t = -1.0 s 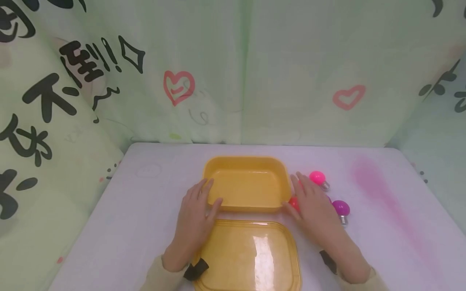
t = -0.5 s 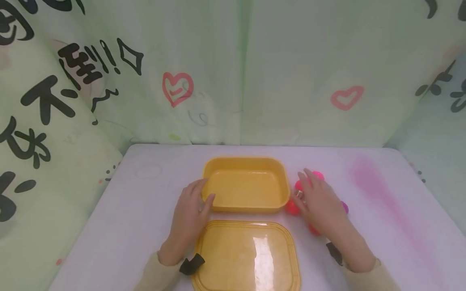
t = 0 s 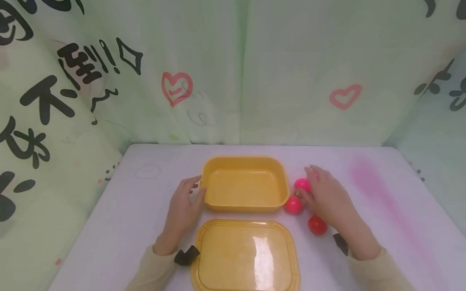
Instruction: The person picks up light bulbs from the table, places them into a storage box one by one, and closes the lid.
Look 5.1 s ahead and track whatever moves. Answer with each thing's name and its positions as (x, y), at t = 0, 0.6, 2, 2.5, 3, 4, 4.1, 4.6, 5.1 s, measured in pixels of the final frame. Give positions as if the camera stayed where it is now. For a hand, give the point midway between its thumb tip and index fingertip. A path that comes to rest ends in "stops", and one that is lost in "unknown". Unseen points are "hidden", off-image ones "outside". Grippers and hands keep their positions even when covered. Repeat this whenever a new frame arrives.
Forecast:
hot pink light bulb: (317, 175) (317, 175) hidden hidden (314, 173) (295, 163) (293, 163) (279, 162) (265, 163)

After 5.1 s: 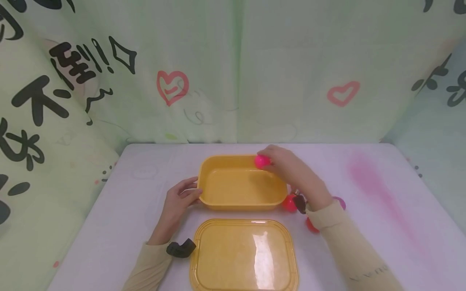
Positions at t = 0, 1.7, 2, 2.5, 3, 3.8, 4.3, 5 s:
hot pink light bulb: (262, 162) hidden (224, 170) (221, 175) (219, 175) (221, 171) stops

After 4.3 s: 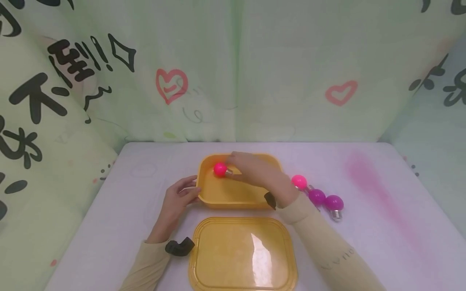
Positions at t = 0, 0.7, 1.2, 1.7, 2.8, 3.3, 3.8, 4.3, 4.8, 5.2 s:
hot pink light bulb: (299, 183) (299, 183) (299, 183) (299, 183) (298, 182) (296, 177) (296, 171) (290, 167) (272, 167) (258, 168)
right hand: (233, 173) (258, 173) (275, 175) (290, 178) (296, 186) (294, 181) (298, 176) (292, 172) (274, 172) (261, 171)

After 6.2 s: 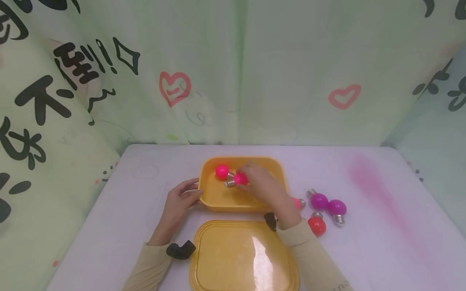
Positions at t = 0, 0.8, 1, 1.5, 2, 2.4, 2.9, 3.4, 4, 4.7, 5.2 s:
hot pink light bulb: (240, 179) (230, 187) (228, 187) (226, 187) (226, 197) (224, 200) stops
right hand: (243, 181) (232, 186) (231, 186) (231, 184) (233, 183) (238, 183) (250, 186) (265, 187) (282, 190) (293, 193) (294, 201)

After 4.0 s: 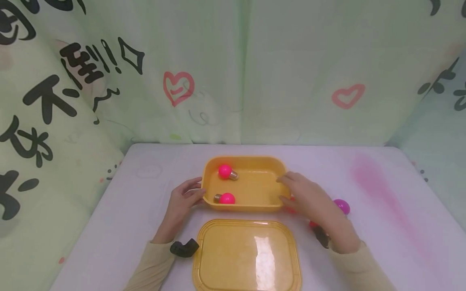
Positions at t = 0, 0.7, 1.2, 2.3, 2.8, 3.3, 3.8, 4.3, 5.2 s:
coral red light bulb: (291, 208) (291, 208) (291, 208) (296, 202) (301, 190) (297, 182) (281, 178) (264, 179) (249, 186)
right hand: (285, 189) (296, 192) (297, 200) (297, 203) (303, 191) (298, 184) (284, 181) (267, 180) (253, 185)

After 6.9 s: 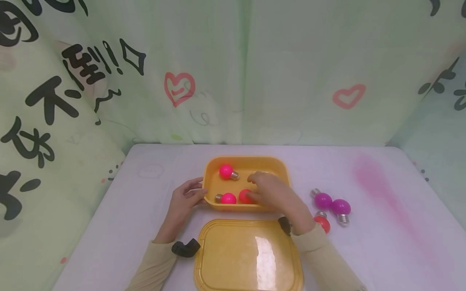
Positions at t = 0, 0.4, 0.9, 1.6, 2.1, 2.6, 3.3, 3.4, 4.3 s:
purple light bulb: (323, 201) (323, 201) (323, 201) (323, 201) (323, 201) (323, 201) (321, 199) (322, 199) (315, 190)
right hand: (253, 188) (261, 186) (275, 184) (293, 185) (303, 192) (313, 196) (319, 201) (319, 202) (312, 192)

